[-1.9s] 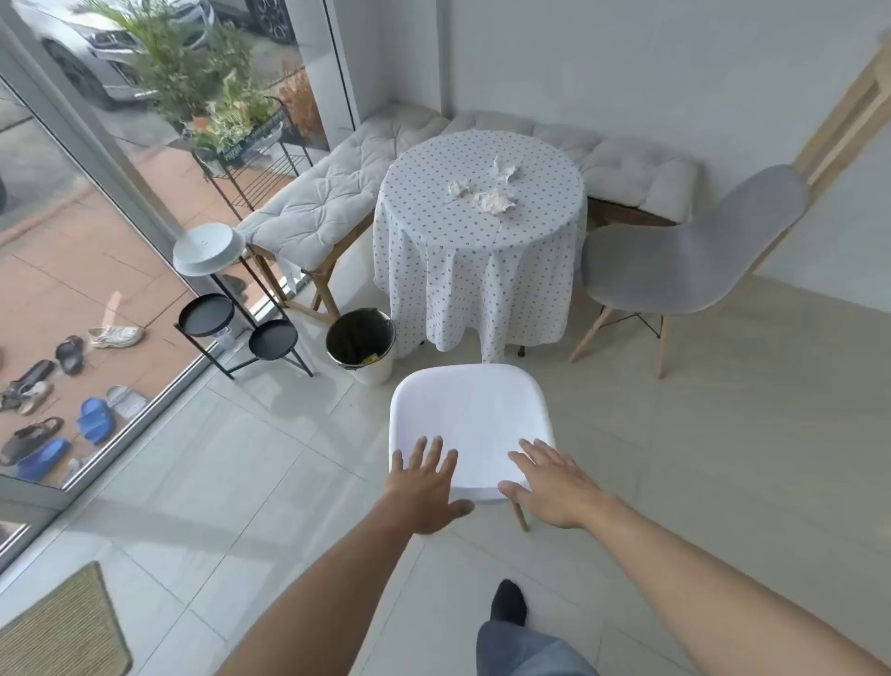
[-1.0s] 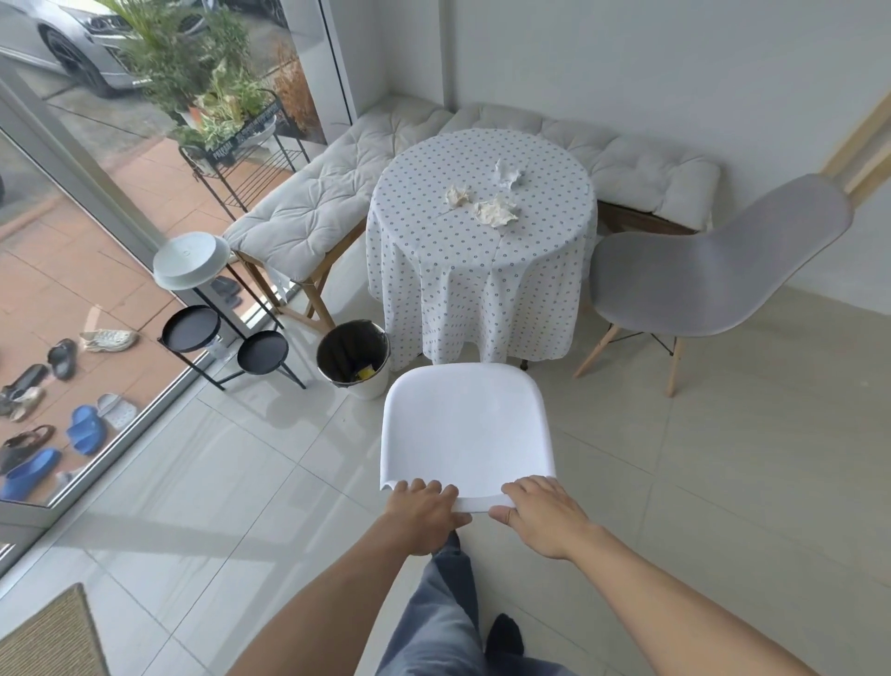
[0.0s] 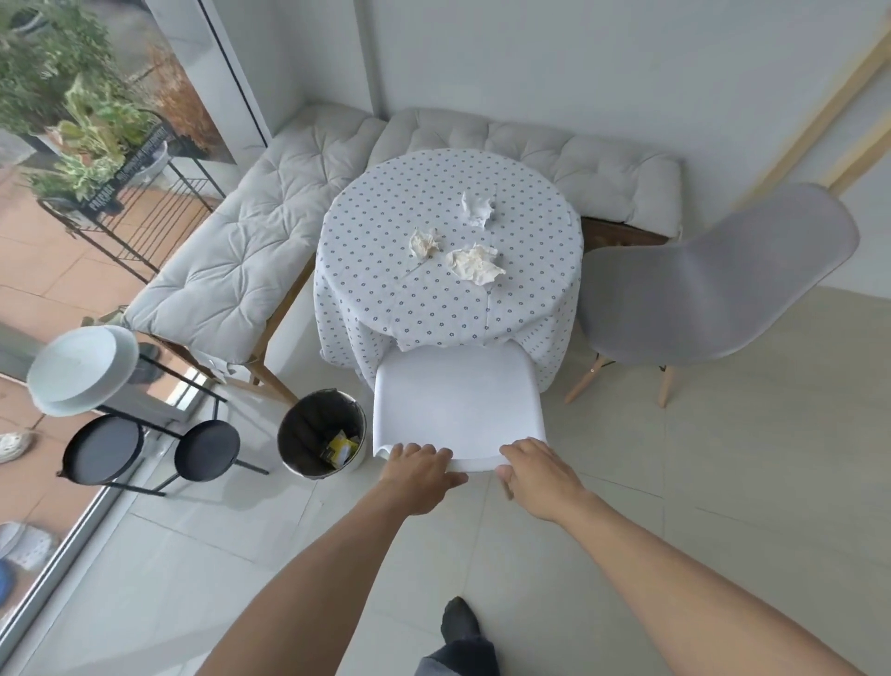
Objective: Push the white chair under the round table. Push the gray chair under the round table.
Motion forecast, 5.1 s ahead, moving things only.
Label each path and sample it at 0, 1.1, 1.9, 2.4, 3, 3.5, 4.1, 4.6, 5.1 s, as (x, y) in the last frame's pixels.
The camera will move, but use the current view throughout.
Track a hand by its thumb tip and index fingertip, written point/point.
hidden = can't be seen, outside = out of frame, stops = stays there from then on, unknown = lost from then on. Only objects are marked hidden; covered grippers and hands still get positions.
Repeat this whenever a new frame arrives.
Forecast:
white chair: (458, 401) (491, 395) stops
gray chair: (696, 295) (696, 295) (696, 295) (696, 295) (696, 295) (691, 283) (692, 278) (656, 267) (612, 256)
left hand: (460, 471)/(438, 463) (612, 365)/(578, 334) (812, 280)/(770, 252) (796, 221)/(753, 206) (814, 235)/(766, 250) (862, 223)/(824, 251) (854, 221)/(830, 243) (802, 216)/(781, 238) (733, 212)/(716, 232)
right hand: (506, 464)/(514, 467) (664, 374)/(663, 350) (882, 278)/(883, 260) (857, 189)/(845, 176) (802, 200)/(768, 200) (836, 208)/(827, 217) (853, 201)/(811, 213) (798, 200)/(768, 206) (732, 198)/(709, 200)

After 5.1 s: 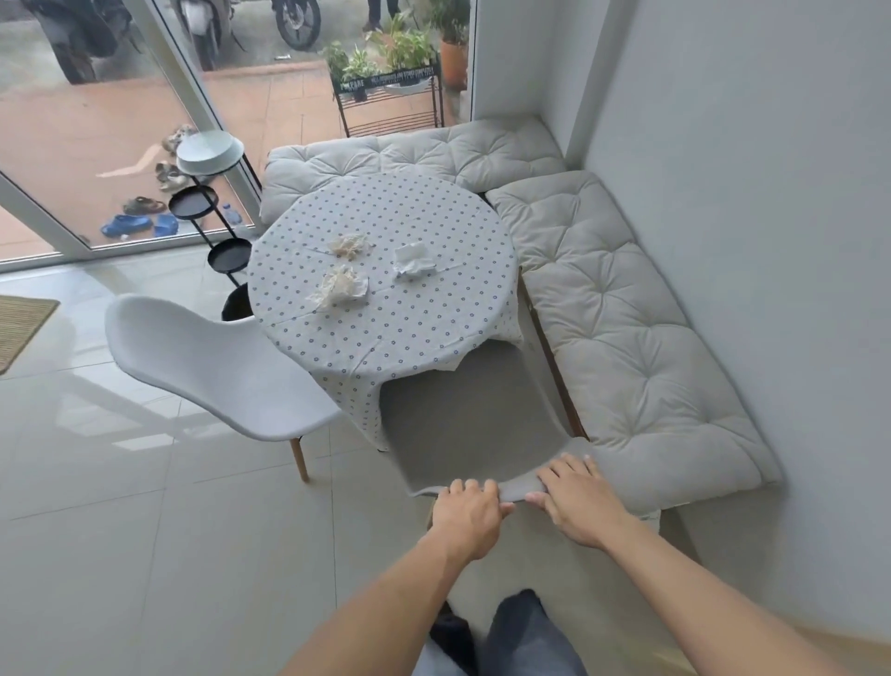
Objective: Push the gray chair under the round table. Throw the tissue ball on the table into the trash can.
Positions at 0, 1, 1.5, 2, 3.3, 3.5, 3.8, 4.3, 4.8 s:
large crumpled tissue: (338, 289) (338, 289) (338, 289) (338, 289) (348, 289) (339, 266) (347, 240) (316, 252) (221, 237)
small cream crumpled tissue: (348, 247) (348, 247) (348, 247) (348, 247) (348, 247) (348, 247) (359, 239) (334, 256) (234, 241)
white crumpled tissue: (412, 261) (412, 261) (412, 261) (412, 261) (402, 262) (402, 272) (384, 270) (356, 257) (275, 225)
left hand: (506, 501)/(482, 497) (458, 394)/(431, 380) (363, 343)/(350, 327) (285, 313)/(276, 294) (331, 294)/(348, 288) (326, 266)/(340, 264) (333, 237)/(348, 234) (304, 249)/(316, 247) (207, 237)/(216, 235)
right hand: (529, 491)/(541, 475) (492, 377)/(499, 363) (410, 340)/(427, 329) (354, 313)/(373, 302) (392, 266)/(397, 249) (402, 272)/(400, 264) (385, 265)/(381, 264) (356, 251)/(351, 249) (275, 218)/(270, 219)

